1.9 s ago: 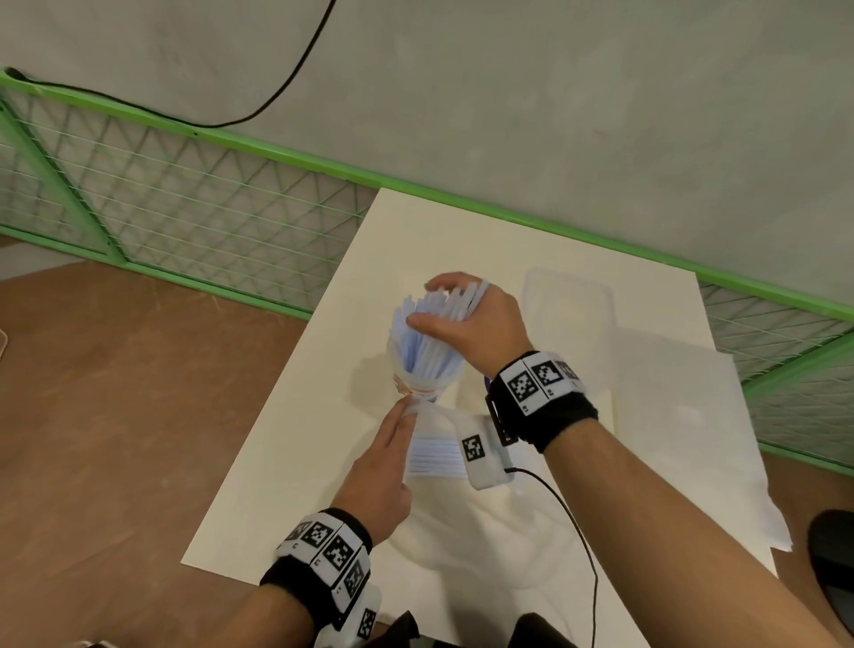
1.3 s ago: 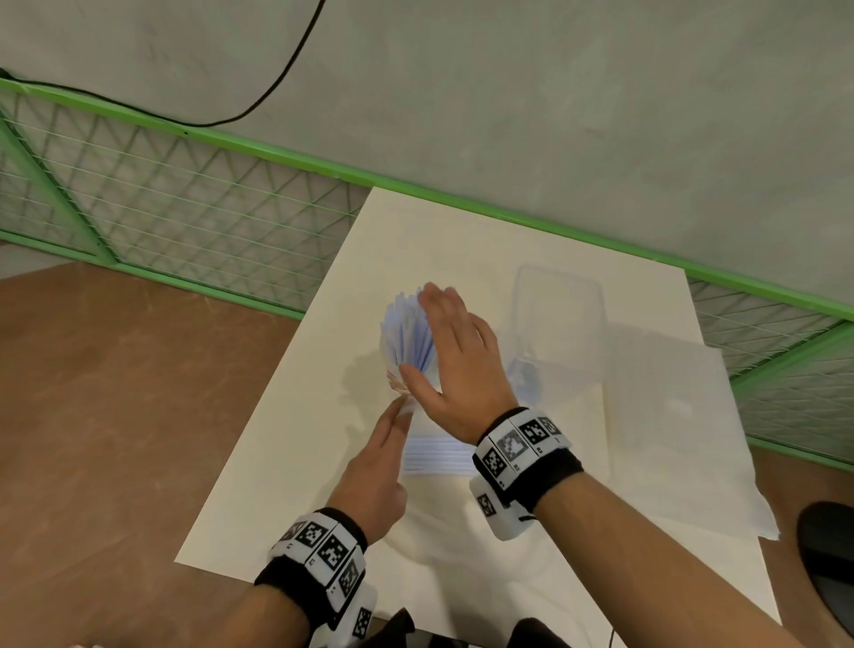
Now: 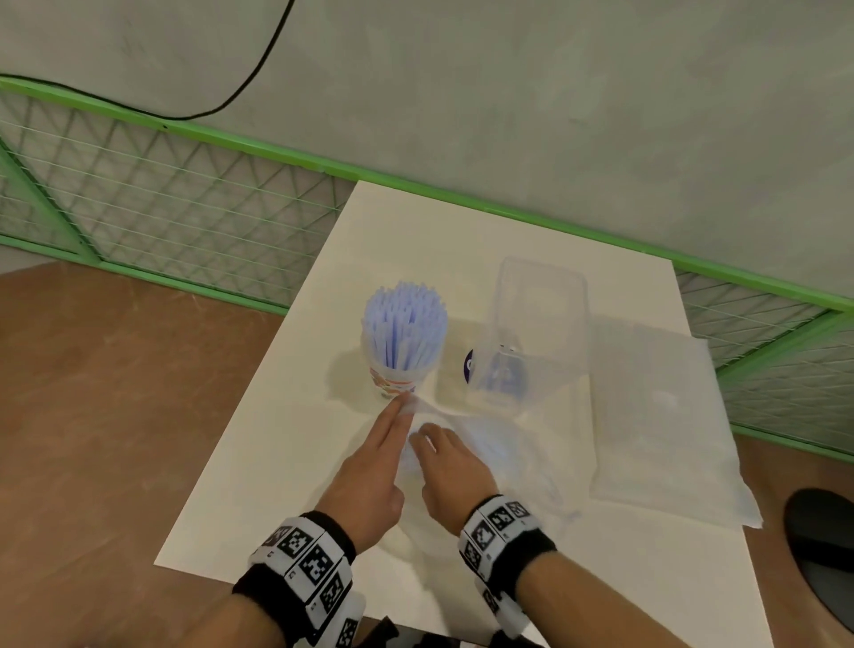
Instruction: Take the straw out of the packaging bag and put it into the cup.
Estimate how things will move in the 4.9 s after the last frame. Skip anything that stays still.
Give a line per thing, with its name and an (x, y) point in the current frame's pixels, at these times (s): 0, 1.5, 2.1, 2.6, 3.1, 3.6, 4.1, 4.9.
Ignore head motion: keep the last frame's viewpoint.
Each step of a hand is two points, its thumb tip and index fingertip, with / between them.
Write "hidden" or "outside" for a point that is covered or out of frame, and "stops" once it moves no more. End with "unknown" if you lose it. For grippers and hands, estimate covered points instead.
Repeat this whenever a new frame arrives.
thick bunch of blue straws: (483, 442) (521, 451) (517, 459) (528, 451) (560, 454) (585, 422) (478, 314) (414, 310)
left hand: (385, 489)/(418, 401) (374, 509)/(414, 429) (377, 547)/(437, 507) (408, 486)/(421, 488) (420, 516)/(429, 461) (431, 433)/(432, 425) (412, 333)/(428, 296) (393, 292)/(412, 255)
right hand: (433, 480)/(411, 437) (503, 423)/(502, 433) (496, 442)/(497, 460) (507, 434)/(512, 448) (538, 438)/(540, 451) (561, 405)/(563, 430) (461, 295)/(464, 298) (382, 326)/(413, 292)

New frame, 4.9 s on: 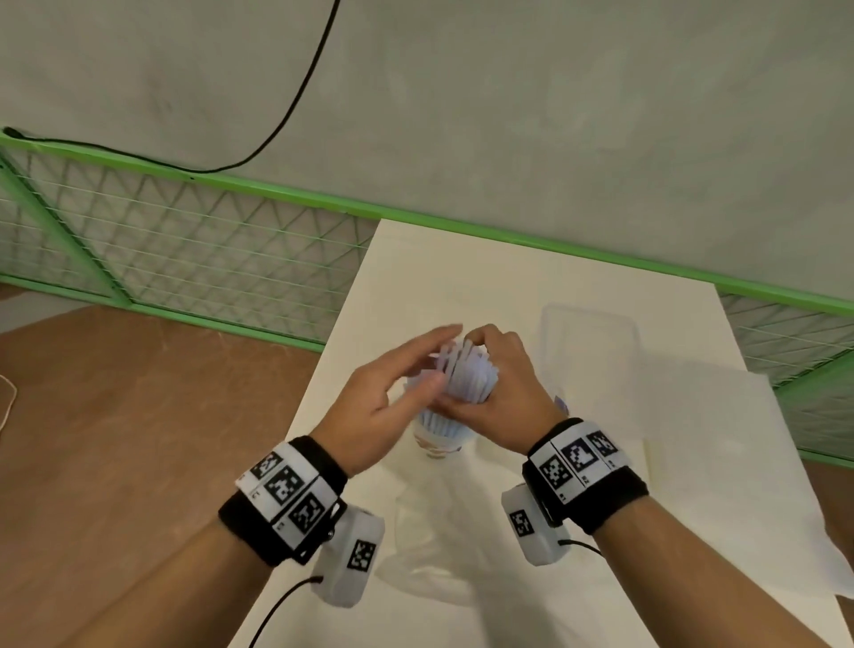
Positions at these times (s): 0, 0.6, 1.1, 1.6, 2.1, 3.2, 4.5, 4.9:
left hand: (440, 369)/(459, 328) (431, 394)/(450, 363) (417, 411)/(425, 359) (410, 435)/(445, 386) (410, 459)/(450, 390) (396, 463)/(439, 399) (446, 384)/(452, 373) (441, 389)/(449, 373)
right hand: (427, 400)/(455, 357) (477, 394)/(475, 349) (487, 410)/(470, 373) (472, 400)/(466, 381) (472, 408)/(461, 394) (471, 460)/(456, 404) (461, 395)/(457, 386) (455, 391)/(449, 381)

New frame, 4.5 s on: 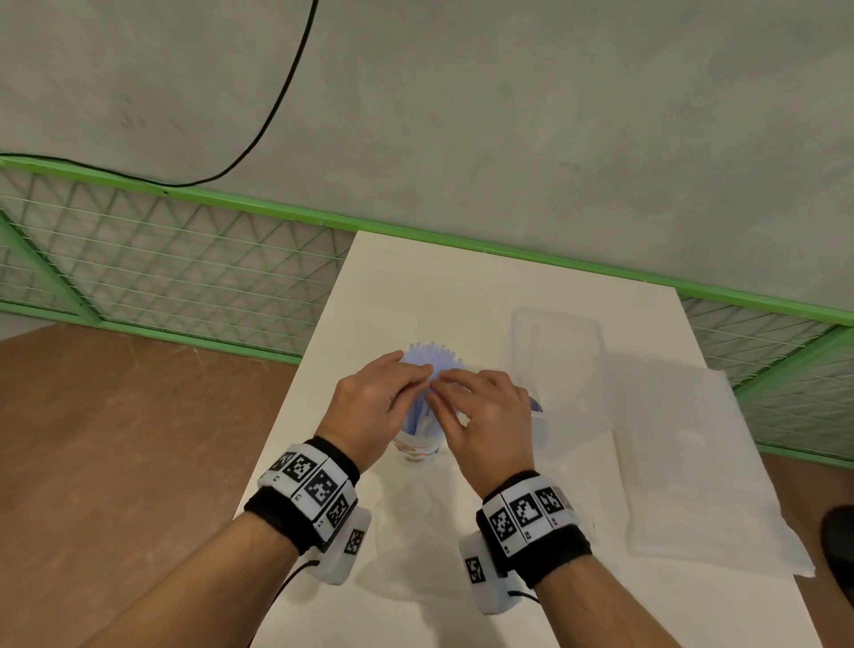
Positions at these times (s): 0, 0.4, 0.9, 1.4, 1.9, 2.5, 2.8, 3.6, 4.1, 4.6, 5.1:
left hand: (420, 385)/(426, 374) (416, 390)/(423, 374) (431, 392)/(434, 390) (407, 400)/(425, 372) (385, 438)/(403, 385) (390, 448)/(410, 390) (390, 443)/(418, 393) (418, 434)/(432, 387) (416, 418)/(424, 373) unknown
right hand: (435, 395)/(432, 387) (430, 391)/(423, 382) (443, 395)/(439, 395) (442, 435)/(440, 396) (452, 469)/(452, 401) (454, 465)/(434, 393) (457, 466)/(434, 395) (457, 481)/(446, 403) (442, 441)/(433, 393) unknown

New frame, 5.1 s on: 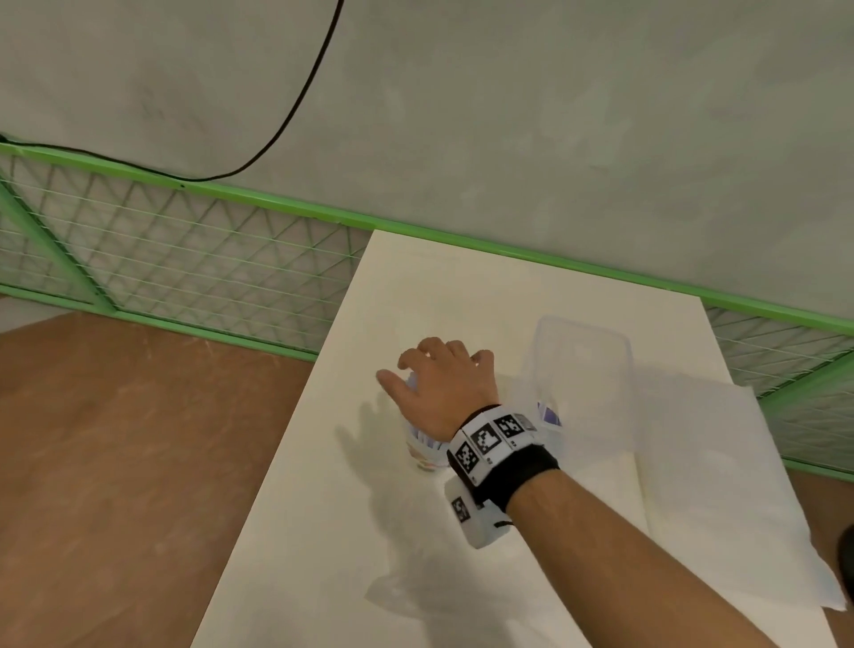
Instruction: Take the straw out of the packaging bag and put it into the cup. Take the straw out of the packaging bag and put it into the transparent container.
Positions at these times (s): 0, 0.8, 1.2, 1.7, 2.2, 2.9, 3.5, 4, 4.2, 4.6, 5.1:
thin clear packaging bag: (454, 561) (454, 561) (454, 561) (454, 561) (511, 586) (568, 611) stops
plastic bag of clear straws: (719, 481) (719, 481) (719, 481) (719, 481) (719, 481) (719, 481) hidden hidden hidden hidden (616, 541)

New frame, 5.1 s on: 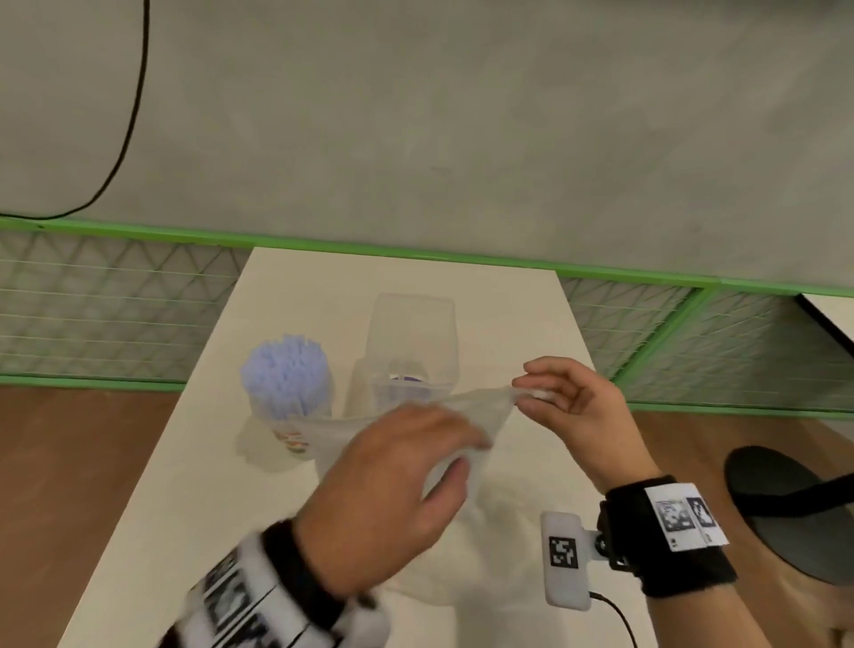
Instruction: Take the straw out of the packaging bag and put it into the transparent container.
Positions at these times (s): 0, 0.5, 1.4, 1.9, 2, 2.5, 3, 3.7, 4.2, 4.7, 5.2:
plastic bag of clear straws: (414, 454) (417, 457) (423, 436) (419, 434) (423, 435) (421, 436) (426, 461) stops
left hand: (472, 461)/(493, 446) (533, 372)/(531, 374) (347, 362)/(345, 368) (373, 372)/(376, 392) (368, 357)/(364, 408) (347, 423)/(384, 372) (368, 412)/(385, 423) (379, 420)/(405, 429) (365, 443)/(400, 426) (357, 494)/(373, 453) (372, 466)/(359, 468)
right hand: (521, 405)/(527, 373) (532, 382)/(533, 375) (549, 349)/(542, 353) (514, 345)/(508, 328) (488, 360)/(469, 359) (496, 438)/(436, 386) (443, 405)/(432, 404) (443, 426)/(447, 438) (494, 475)/(473, 439) (489, 454)/(494, 442) (478, 479)/(482, 438)

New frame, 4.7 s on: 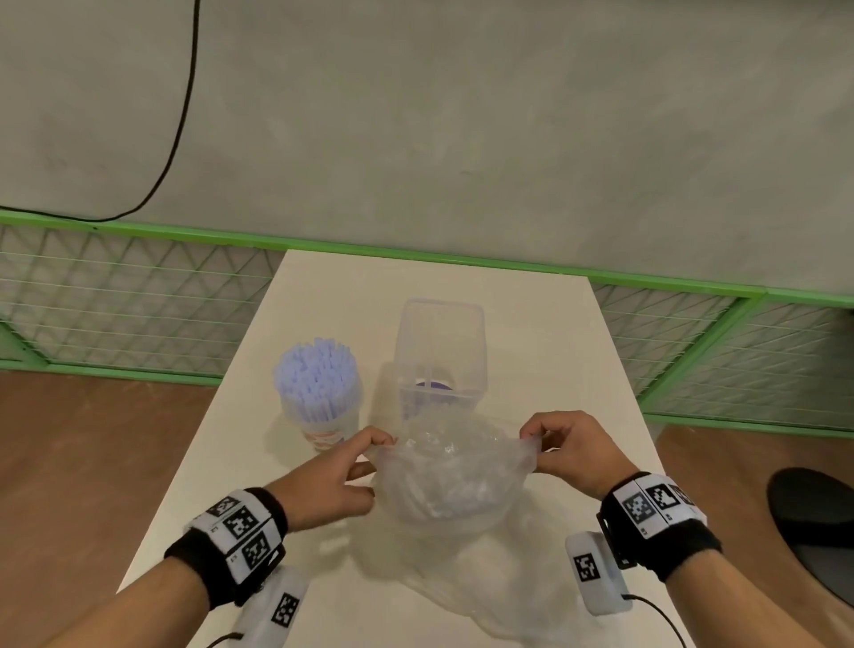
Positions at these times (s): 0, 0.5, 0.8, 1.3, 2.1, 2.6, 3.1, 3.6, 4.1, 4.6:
plastic bag of clear straws: (451, 474) (449, 473) (445, 469) (448, 465) (447, 464) (446, 474) (448, 458) (450, 440) (454, 447) (431, 443)
left hand: (383, 499)/(400, 460) (398, 472)/(386, 474) (388, 457)/(406, 446) (418, 499)/(416, 466) (422, 507)/(429, 500) (423, 547)/(405, 436) (447, 514)/(417, 432) (438, 512)/(406, 413) (440, 524)/(415, 419) (420, 505)/(399, 431)
right hand: (517, 467)/(523, 455) (506, 492)/(510, 450) (492, 470)/(502, 458) (481, 503)/(496, 476) (488, 499)/(479, 509) (472, 539)/(487, 460) (442, 519)/(466, 439) (436, 505)/(462, 445) (441, 517)/(472, 443) (418, 501)/(446, 446)

